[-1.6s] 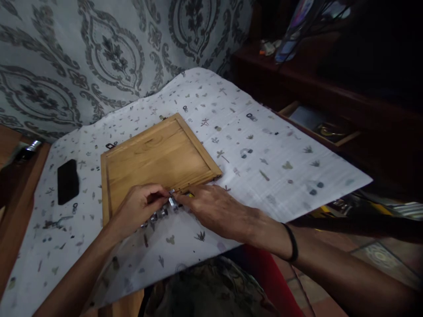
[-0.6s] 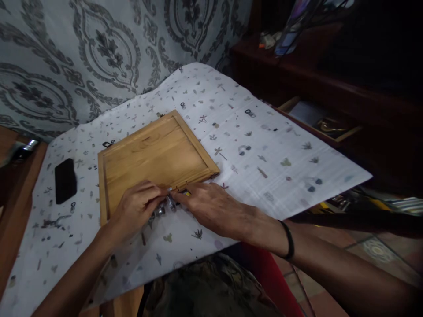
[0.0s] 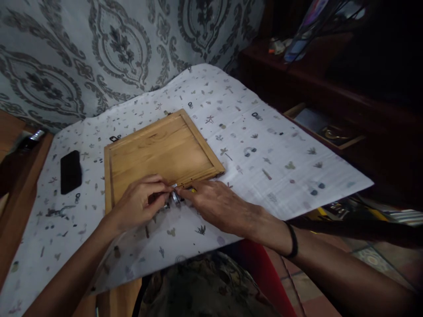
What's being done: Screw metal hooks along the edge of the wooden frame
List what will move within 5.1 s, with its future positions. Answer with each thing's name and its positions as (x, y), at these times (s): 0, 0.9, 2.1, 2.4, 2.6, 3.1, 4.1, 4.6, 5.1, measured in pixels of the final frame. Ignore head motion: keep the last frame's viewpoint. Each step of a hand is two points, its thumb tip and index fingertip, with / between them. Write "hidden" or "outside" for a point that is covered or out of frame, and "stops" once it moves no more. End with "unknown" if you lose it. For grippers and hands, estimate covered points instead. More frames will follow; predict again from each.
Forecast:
yellow and black screwdriver: (194, 190) hidden hidden hidden (194, 189) (194, 189) (196, 181) (158, 164) (157, 170)
silver metal hook rail: (165, 203) (151, 202) (144, 207) (144, 205) (144, 205) (143, 204) (141, 205) stops
left hand: (167, 192)/(175, 197) (109, 217)/(123, 218) (151, 214)/(163, 209) (175, 205)/(171, 194) (174, 202)/(172, 193) (172, 205)/(173, 195) (175, 201)/(175, 200) stops
right hand: (196, 195)/(174, 190) (199, 195)/(179, 190) (197, 196)/(179, 190) (196, 197)/(176, 189) (198, 196)/(177, 189) (199, 195)/(177, 191) (194, 138)/(192, 155) (155, 148)/(159, 143) (154, 156)/(155, 151)

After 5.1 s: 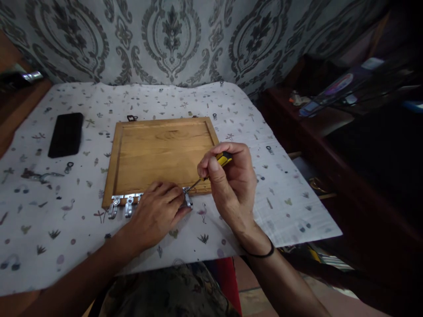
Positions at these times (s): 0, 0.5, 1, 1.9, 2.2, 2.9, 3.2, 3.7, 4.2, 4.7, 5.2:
yellow and black screwdriver: (210, 173) (204, 174) (206, 174) (203, 173) (203, 173) (202, 175) (204, 175) (205, 176) (203, 177) (200, 178) (199, 177)
right hand: (211, 158)/(214, 153) (203, 162)/(206, 158) (208, 164)/(211, 159) (204, 162)/(207, 158) (203, 161)/(206, 158) (208, 165)/(202, 160) (215, 166)/(207, 158) (205, 170)/(211, 160) (204, 173)/(209, 166) (201, 174)/(204, 169) (197, 176)/(201, 169)

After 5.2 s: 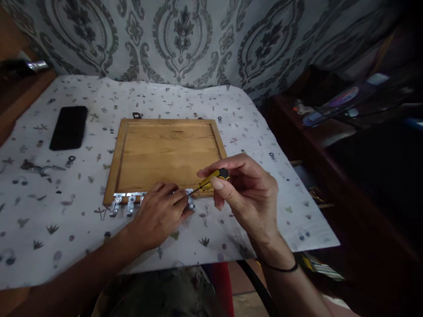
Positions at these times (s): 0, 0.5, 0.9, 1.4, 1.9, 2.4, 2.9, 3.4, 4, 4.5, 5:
yellow and black screwdriver: (210, 180) (210, 182) (208, 183) (204, 183) (204, 183) (206, 183) (206, 186) (201, 184) (201, 185) (200, 185) (198, 187)
right hand: (208, 180)/(212, 173) (205, 183)/(214, 176) (204, 187)/(206, 176) (199, 188)/(202, 176) (200, 185)/(206, 176) (203, 180)/(213, 176) (201, 184)/(212, 177) (204, 182)/(200, 172) (194, 185)/(207, 182) (194, 182)/(200, 176) (192, 191)/(197, 184)

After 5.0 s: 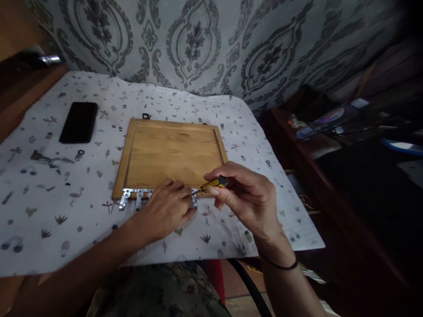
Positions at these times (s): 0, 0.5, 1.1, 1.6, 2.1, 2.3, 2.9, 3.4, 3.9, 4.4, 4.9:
yellow and black screwdriver: (211, 185) (210, 184) (215, 183) (213, 185) (214, 186) (228, 190) (218, 230) (210, 209) stops
left hand: (193, 207)/(190, 203) (194, 207)/(188, 205) (194, 208)/(188, 204) (193, 207)/(189, 203) (191, 204)/(191, 195) (190, 204)/(190, 194) (189, 206)/(189, 194) (169, 193)/(185, 194) (177, 193)/(185, 198) stops
right hand: (205, 188)/(210, 182) (214, 186)/(206, 172) (215, 185)/(215, 172) (205, 184)/(212, 182) (203, 185)/(210, 180) (235, 183)/(236, 176) (193, 204)/(196, 210) stops

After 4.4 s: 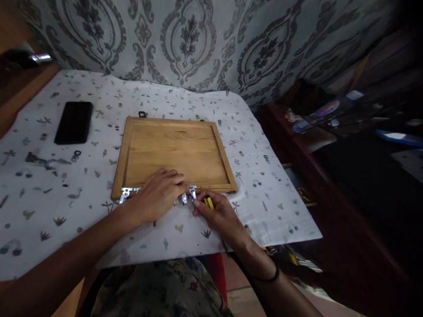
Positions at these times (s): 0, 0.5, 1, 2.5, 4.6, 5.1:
yellow and black screwdriver: (210, 204) (210, 205) (209, 205) (221, 179) (217, 175) (216, 178)
left hand: (178, 190)/(184, 195) (178, 191)/(184, 195) (178, 194)/(187, 198) (187, 197)/(186, 202) (178, 192)/(185, 202) (183, 196)/(186, 203)
right hand: (191, 201)/(197, 209) (191, 200)/(197, 208) (191, 201)/(198, 210) (236, 173)/(233, 165) (211, 151)/(208, 183) (244, 148)/(213, 162)

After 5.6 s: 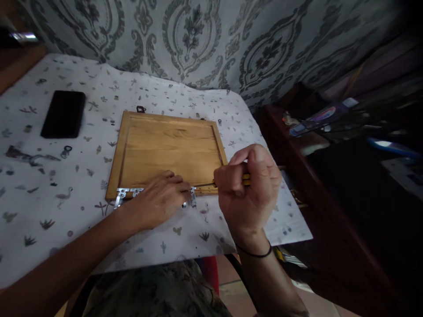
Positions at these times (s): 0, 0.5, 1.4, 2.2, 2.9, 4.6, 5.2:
yellow and black screwdriver: (231, 180) (226, 179) (216, 177) (214, 183) (215, 188) hidden (218, 186)
right hand: (253, 145)/(236, 166) (238, 147)/(225, 165) (231, 149)/(204, 176) (256, 140)/(236, 187) (254, 150)/(236, 194) (213, 168)/(225, 194) (240, 158)/(218, 189)

